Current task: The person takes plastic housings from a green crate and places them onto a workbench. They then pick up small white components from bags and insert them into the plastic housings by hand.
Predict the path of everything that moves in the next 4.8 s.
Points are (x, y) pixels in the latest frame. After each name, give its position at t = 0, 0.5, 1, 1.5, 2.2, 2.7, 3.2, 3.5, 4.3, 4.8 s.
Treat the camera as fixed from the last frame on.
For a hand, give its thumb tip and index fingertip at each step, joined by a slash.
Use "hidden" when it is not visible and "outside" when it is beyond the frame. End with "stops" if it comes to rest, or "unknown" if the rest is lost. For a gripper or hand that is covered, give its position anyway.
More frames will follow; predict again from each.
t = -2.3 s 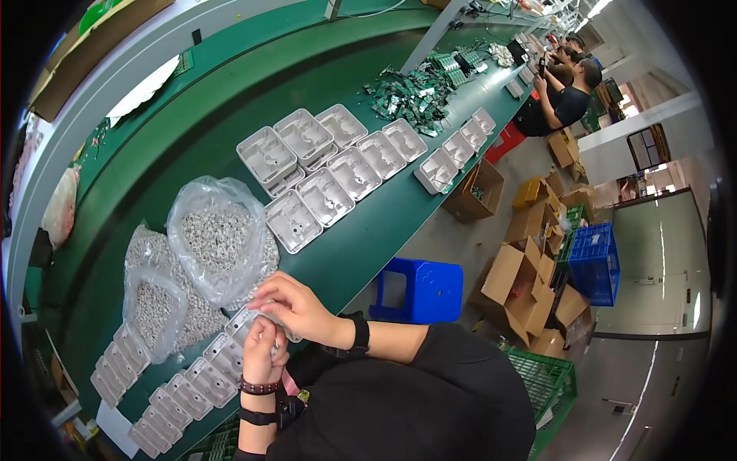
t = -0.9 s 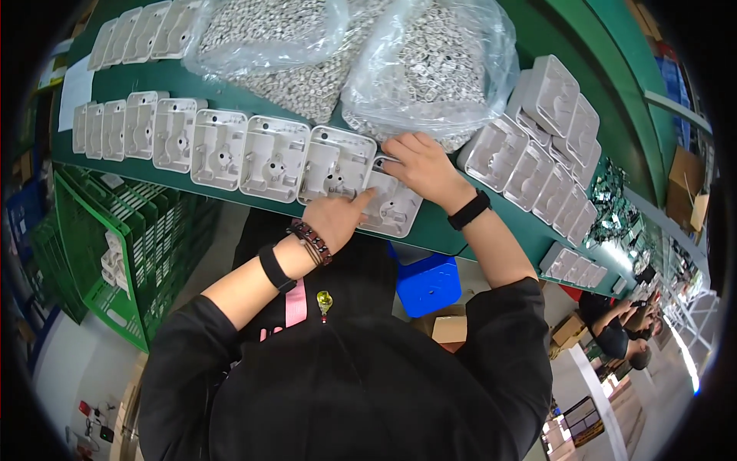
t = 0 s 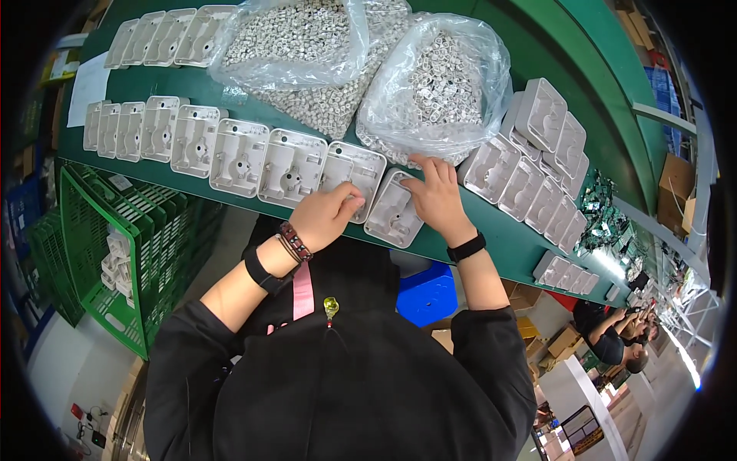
handful of small white components: hidden (341, 208) (347, 193) hidden hidden hidden hidden (306, 248) (324, 208) (295, 209)
left hand: (360, 200)/(356, 194) (329, 169)/(355, 193) (341, 187)/(344, 197) (342, 194)/(332, 173) (319, 313)/(324, 308) outside (94, 453)/(95, 430) (313, 214)/(317, 218) (316, 193)/(322, 212) (291, 193)/(295, 218)
right hand: (417, 185)/(410, 179) (344, 216)/(341, 206) (358, 196)/(356, 189) (358, 157)/(353, 152) (389, 164)/(374, 160) (424, 212)/(444, 193) (426, 208)/(444, 186) (331, 250)/(338, 227) (329, 215)/(334, 210) (301, 212)/(299, 204)

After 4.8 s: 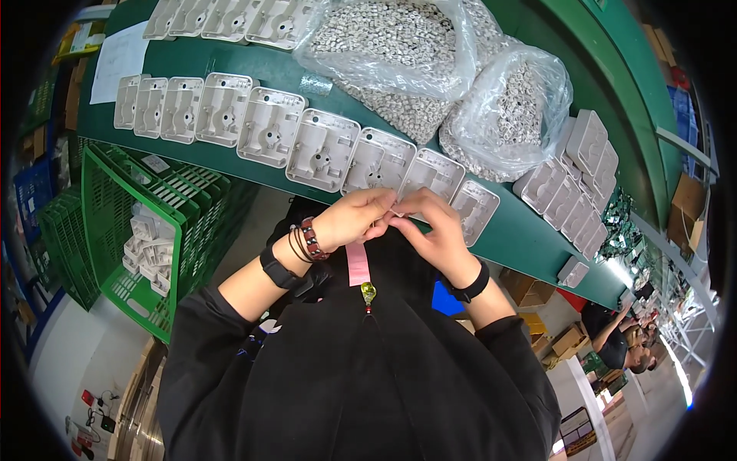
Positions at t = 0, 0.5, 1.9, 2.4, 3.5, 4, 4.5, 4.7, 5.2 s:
handful of small white components: (394, 212) hidden (302, 164) (310, 146) hidden hidden (290, 160) (290, 165) (258, 148)
left hand: (391, 197)/(390, 220) (356, 168)/(341, 169) (290, 136)/(307, 156) (298, 136)/(303, 158) (308, 153)/(292, 152) (309, 152)/(294, 150) (303, 170)/(295, 145) (302, 181)/(297, 128) (253, 160)/(254, 135)
right hand: (400, 216)/(401, 208) (384, 143)/(384, 141) (306, 168)/(306, 154) (317, 137)/(314, 130) (334, 125)/(333, 122) (328, 126)/(329, 124) (310, 156)/(308, 146) (286, 174)/(293, 164) (266, 156)/(268, 147)

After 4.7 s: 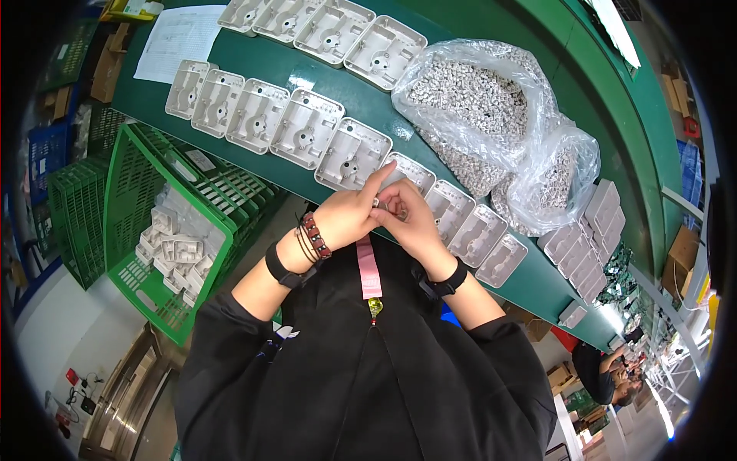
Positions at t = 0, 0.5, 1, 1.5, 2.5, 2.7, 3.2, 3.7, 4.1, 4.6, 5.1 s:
handful of small white components: (377, 203) (352, 182) (333, 165) (321, 158) (299, 146) (306, 136) (306, 123) (286, 125) (270, 127) (249, 130) (254, 123)
left hand: (385, 219)/(388, 170) (349, 193)/(352, 169) (332, 157)/(331, 166) (340, 154)/(330, 148) (305, 114)/(318, 130) (305, 118)/(314, 136) (299, 127)/(293, 126) (295, 138)/(286, 130) (294, 134)/(286, 127) (231, 90)/(278, 99) (248, 103)/(265, 118)
right hand: (372, 211)/(379, 202) (358, 190)/(361, 183) (332, 177)/(336, 162) (367, 141)/(367, 138) (320, 147)/(311, 133) (317, 140)/(316, 130) (311, 122)/(317, 115) (321, 109)/(318, 106) (323, 108)/(320, 106) (255, 136)/(254, 124) (257, 119)/(260, 113)

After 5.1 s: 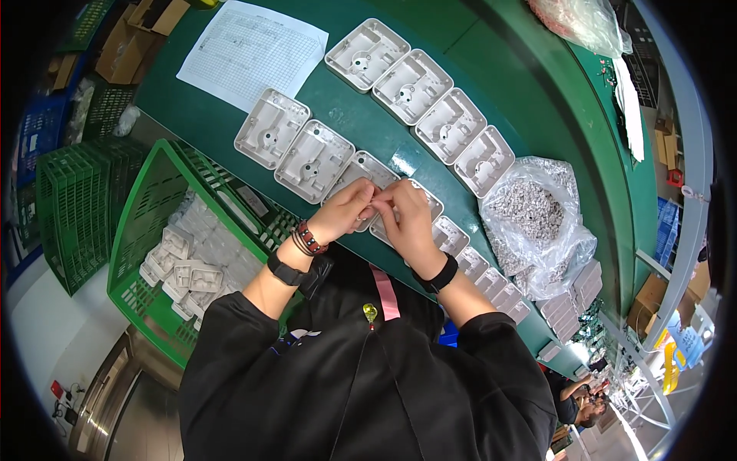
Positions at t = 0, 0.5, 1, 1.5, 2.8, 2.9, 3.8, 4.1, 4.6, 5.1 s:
handful of small white components: (371, 207) (359, 201) (347, 194) (334, 186) (352, 212) (354, 222) (348, 223) (321, 175) (298, 168) (276, 161)
left hand: (369, 185)/(377, 201) (355, 188)/(347, 190) (339, 184)/(328, 178) (332, 184)/(336, 157) (354, 175)/(371, 183) (358, 175)/(381, 188) (345, 218)/(346, 210) (318, 172)/(314, 161) (297, 160)/(289, 151) (251, 133)/(287, 136)
right hand: (375, 205)/(382, 201) (375, 196)/(380, 191) (373, 168)/(370, 165) (338, 197)/(335, 174) (507, 225)/(517, 216) (420, 232)/(430, 212) (345, 231)/(352, 218) (322, 180)/(326, 166) (334, 140)/(331, 137) (303, 168)/(296, 155)

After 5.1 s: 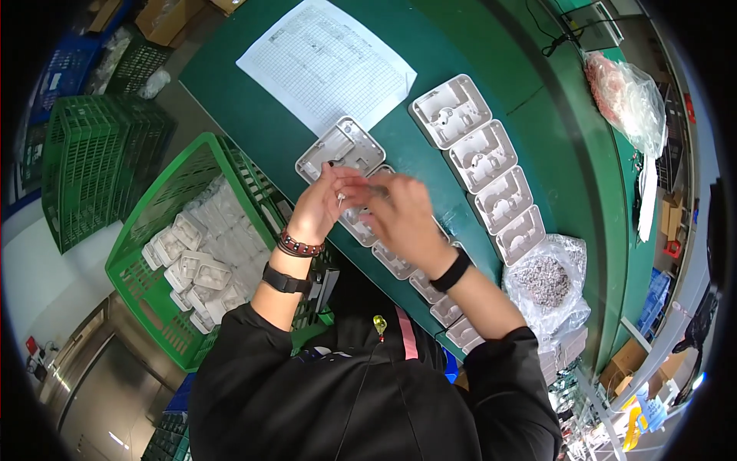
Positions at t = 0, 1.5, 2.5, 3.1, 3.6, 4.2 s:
handful of small white components: hidden hidden hidden (553, 273) (550, 290) (547, 304)
left hand: (320, 161)/(356, 174) (346, 163)/(325, 127) (494, 286)/(505, 273) (497, 336)/(500, 331) (491, 336)/(495, 330) (478, 350)/(485, 343)
right hand: (371, 214)/(368, 202) (355, 135)/(356, 134) (543, 318)/(548, 312) (548, 273)/(552, 271) (560, 306)/(562, 302) (548, 305)/(549, 301)

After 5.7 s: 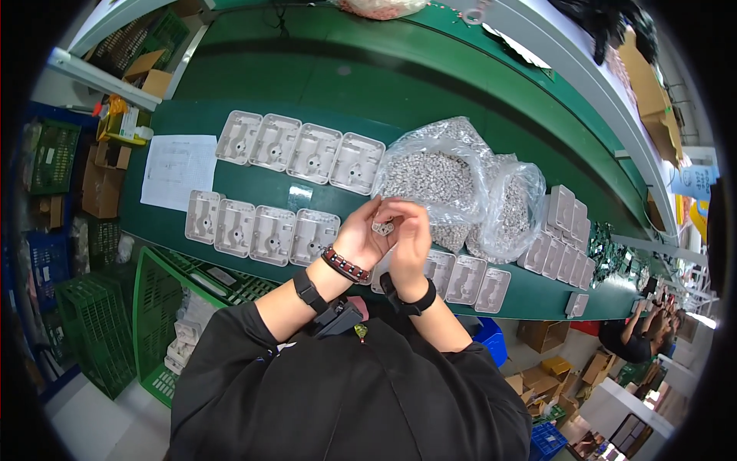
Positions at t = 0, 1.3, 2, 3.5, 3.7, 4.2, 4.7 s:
handful of small white components: (382, 228) (346, 167) hidden hidden hidden hidden (349, 150)
left hand: (374, 195)/(394, 197) (342, 158)/(353, 174) (343, 176)/(336, 169) (341, 178)/(335, 168) unknown
right hand: (400, 219)/(386, 210) (356, 168)/(355, 160) (362, 148)/(362, 147) (361, 149)/(358, 148) (362, 151)/(358, 149) (362, 149)/(357, 147) (354, 151)/(346, 142)

